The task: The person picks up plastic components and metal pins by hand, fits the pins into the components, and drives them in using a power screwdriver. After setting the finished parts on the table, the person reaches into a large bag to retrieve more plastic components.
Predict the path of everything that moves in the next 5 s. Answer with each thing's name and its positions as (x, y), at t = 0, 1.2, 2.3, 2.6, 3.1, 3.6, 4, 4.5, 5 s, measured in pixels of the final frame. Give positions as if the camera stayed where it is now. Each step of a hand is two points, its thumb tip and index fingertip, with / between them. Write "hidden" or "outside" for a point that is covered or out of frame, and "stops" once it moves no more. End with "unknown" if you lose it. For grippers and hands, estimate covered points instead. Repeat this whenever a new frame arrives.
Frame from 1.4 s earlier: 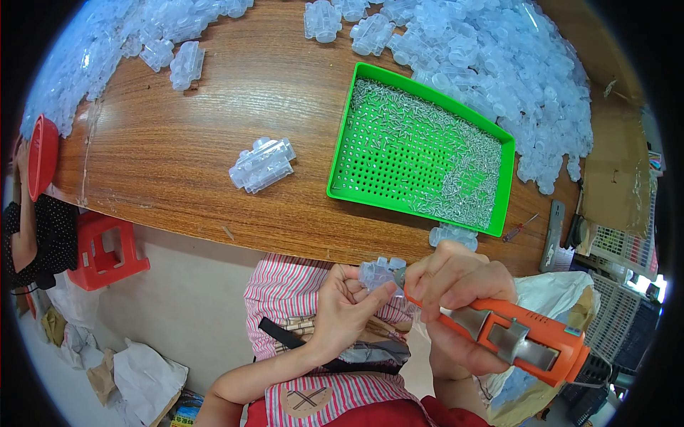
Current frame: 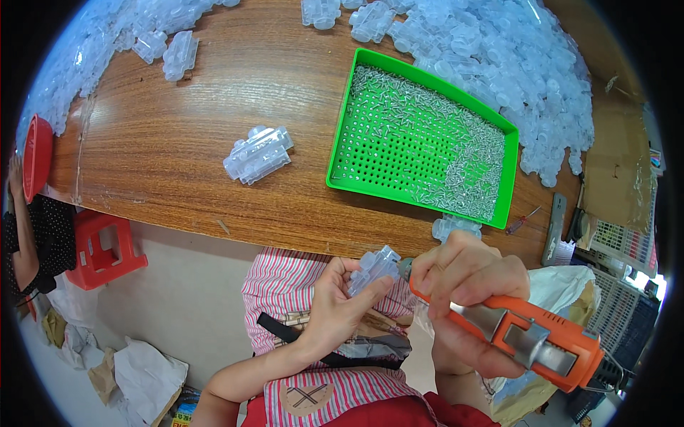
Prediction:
orange power screwdriver: (513, 332) (597, 282) (590, 303) (558, 315) (527, 322) (511, 337) (505, 331) (529, 336) (509, 328)
clear plastic component: (373, 270) (200, 153) stops
clear plastic component: (456, 228) (456, 228) (386, 293) (372, 283) (384, 272) (386, 272) (388, 269) (383, 270) (382, 267)
left hand: (386, 280)/(368, 269) (217, 170)/(186, 140) (394, 315)/(380, 263) (394, 302)/(380, 274) (387, 279)/(380, 273) (391, 280)/(378, 274) (393, 280)/(379, 275) (382, 280)/(378, 267) (387, 282)/(377, 265)
right hand: (504, 404)/(459, 295) (625, 310)/(596, 235) (603, 334)/(571, 256) (576, 355)/(523, 268) (527, 377)/(482, 282) (504, 406)/(464, 294) (493, 401)/(453, 281) (544, 402)/(501, 297) (508, 406)/(464, 293)

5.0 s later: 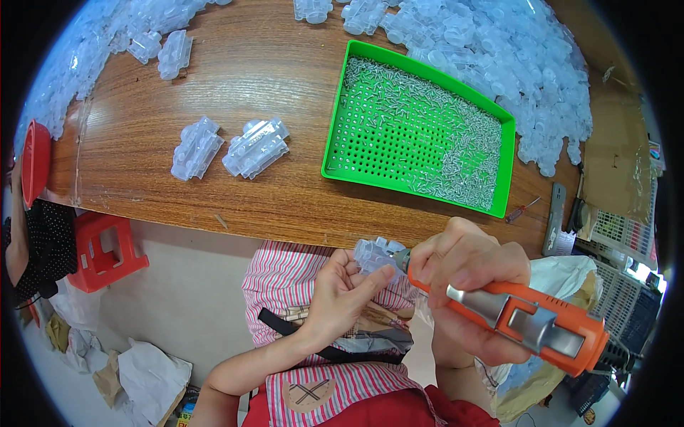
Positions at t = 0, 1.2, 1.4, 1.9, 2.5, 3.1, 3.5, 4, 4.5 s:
orange power screwdriver: (507, 313) (556, 329) (520, 316) (503, 334) hidden hidden hidden hidden hidden
clear plastic component: (379, 258) (372, 263) (374, 263) (371, 260) (386, 293) (404, 274) (424, 250) (399, 263) (373, 262)
left hand: (385, 272)/(375, 256) (381, 269)/(365, 259) (384, 270)/(367, 260) (385, 268)/(365, 257) (358, 301)/(366, 241) (358, 272)/(349, 210) (359, 275)/(344, 220) (333, 256)/(327, 216) (323, 244)/(313, 232)
right hand: (509, 394)/(460, 279) (498, 349)/(483, 282) (503, 389)/(461, 280) (471, 382)/(430, 260) (623, 198)/(569, 95) (370, 285)/(393, 222) (434, 240)/(407, 195) (436, 250)/(397, 201) (411, 234)/(363, 217)

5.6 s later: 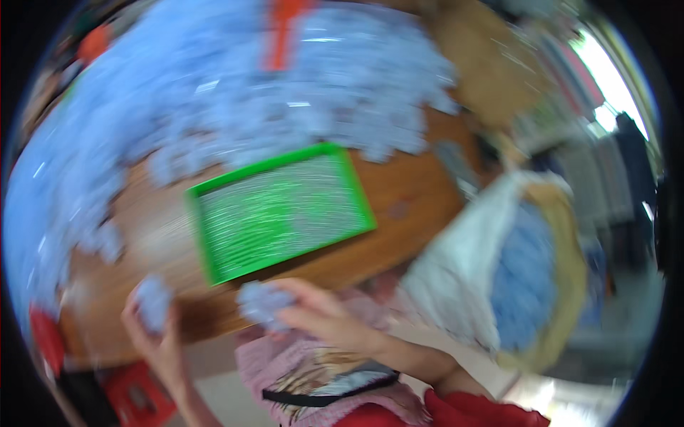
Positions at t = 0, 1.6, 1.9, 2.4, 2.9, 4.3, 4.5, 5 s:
clear plastic component: (109, 242) (109, 242) (109, 242) (130, 248) (232, 302) (270, 290) stops
right hand: (281, 313)/(262, 289) (534, 424)/(556, 418) (413, 387)/(350, 357) (341, 261)/(319, 266) (267, 278)/(253, 258) (283, 231)/(280, 221) (292, 231)/(288, 220) (313, 217)/(316, 213)

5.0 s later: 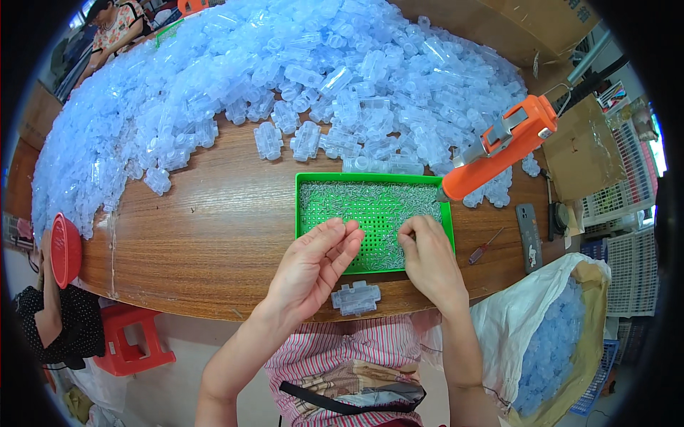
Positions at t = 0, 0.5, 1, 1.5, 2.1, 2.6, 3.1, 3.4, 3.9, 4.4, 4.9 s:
small bunch of metal pins: (367, 239) (362, 237) (358, 246) (346, 269) (335, 277) (333, 326) (336, 326) (337, 325) (335, 329) (313, 333) (317, 336)
left hand: (333, 224)/(342, 223) (345, 223)/(368, 216) (340, 222)/(369, 212) (324, 247)/(357, 234) (315, 255)/(347, 237) (318, 302)/(348, 290) unknown
right hand: (403, 238)/(407, 236) (381, 235)/(379, 229) (395, 224)/(394, 211) (372, 251)/(377, 241) (384, 269)/(391, 261) (386, 299)/(388, 292) (388, 299)/(386, 293) (389, 299)/(387, 291) (357, 326)/(359, 315) (378, 300)/(382, 294) (367, 301)/(368, 293)

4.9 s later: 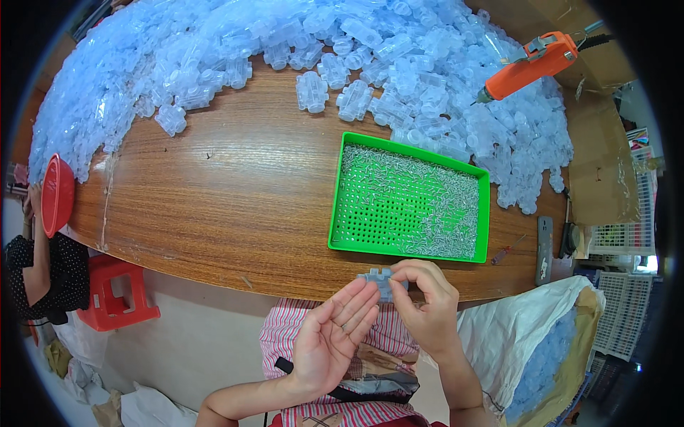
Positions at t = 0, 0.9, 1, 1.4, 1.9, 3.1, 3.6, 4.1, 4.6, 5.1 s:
orange power screwdriver: (529, 67) (529, 67) (529, 67) (529, 67) (529, 67) (529, 67) (529, 67) (529, 67) (529, 67) (549, 150)
small bunch of metal pins: (340, 318) (344, 324) (344, 324) (345, 326) (345, 328) (354, 322) hidden hidden hidden hidden
right hand: (395, 285)/(399, 276) (389, 286)/(390, 280) (390, 285)/(390, 280) (390, 286)/(391, 279) (391, 287)/(392, 279) (373, 326)/(371, 315) (391, 290)/(393, 283) (380, 290)/(382, 285) (391, 280)/(393, 273) (550, 146)/(550, 109)

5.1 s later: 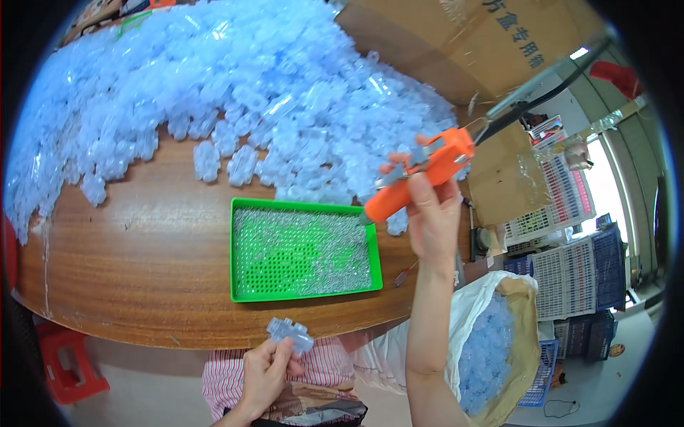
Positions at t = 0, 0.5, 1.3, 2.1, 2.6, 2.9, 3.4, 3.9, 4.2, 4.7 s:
orange power screwdriver: (419, 176) (404, 201) (394, 345) (399, 351) (384, 346) (369, 360) (363, 358) (389, 342) (377, 351) (366, 355)
clear plastic component: (290, 335) (297, 354) (300, 353) (305, 354) (306, 353) (305, 353) (304, 353) (301, 353) (297, 345) (298, 343)
left hand: (286, 343)/(294, 358) (292, 358)/(297, 375) (302, 365)/(294, 373) (310, 365)/(293, 371) (310, 360)/(285, 361) (311, 360)/(284, 362) (310, 356)/(285, 359) (305, 363)/(292, 353) (304, 354)/(290, 348) (305, 351)/(292, 349)
right hand: (412, 175)/(416, 139) (447, 213)/(392, 169) (420, 388)/(345, 326) (429, 386)/(362, 331) (412, 390)/(337, 327) (349, 395)/(327, 341) (367, 405)/(306, 333) (426, 383)/(346, 321) (407, 394)/(325, 330) (378, 392)/(309, 321)

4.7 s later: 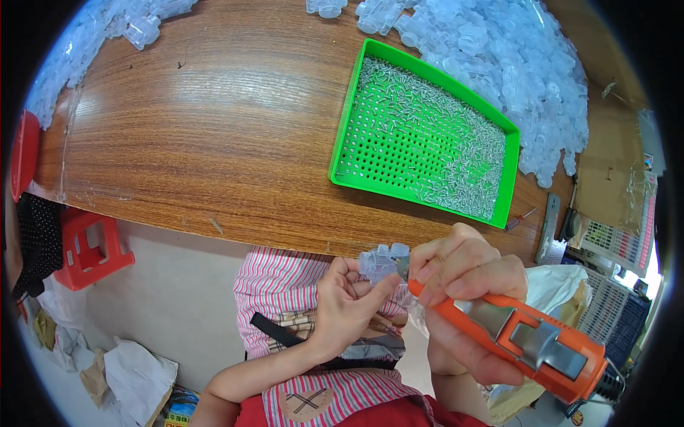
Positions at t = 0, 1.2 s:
clear plastic component: (385, 265) (367, 269)
left hand: (388, 276)/(369, 267) (374, 279)/(352, 275)
right hand: (519, 396)/(463, 259) (505, 387)/(462, 274)

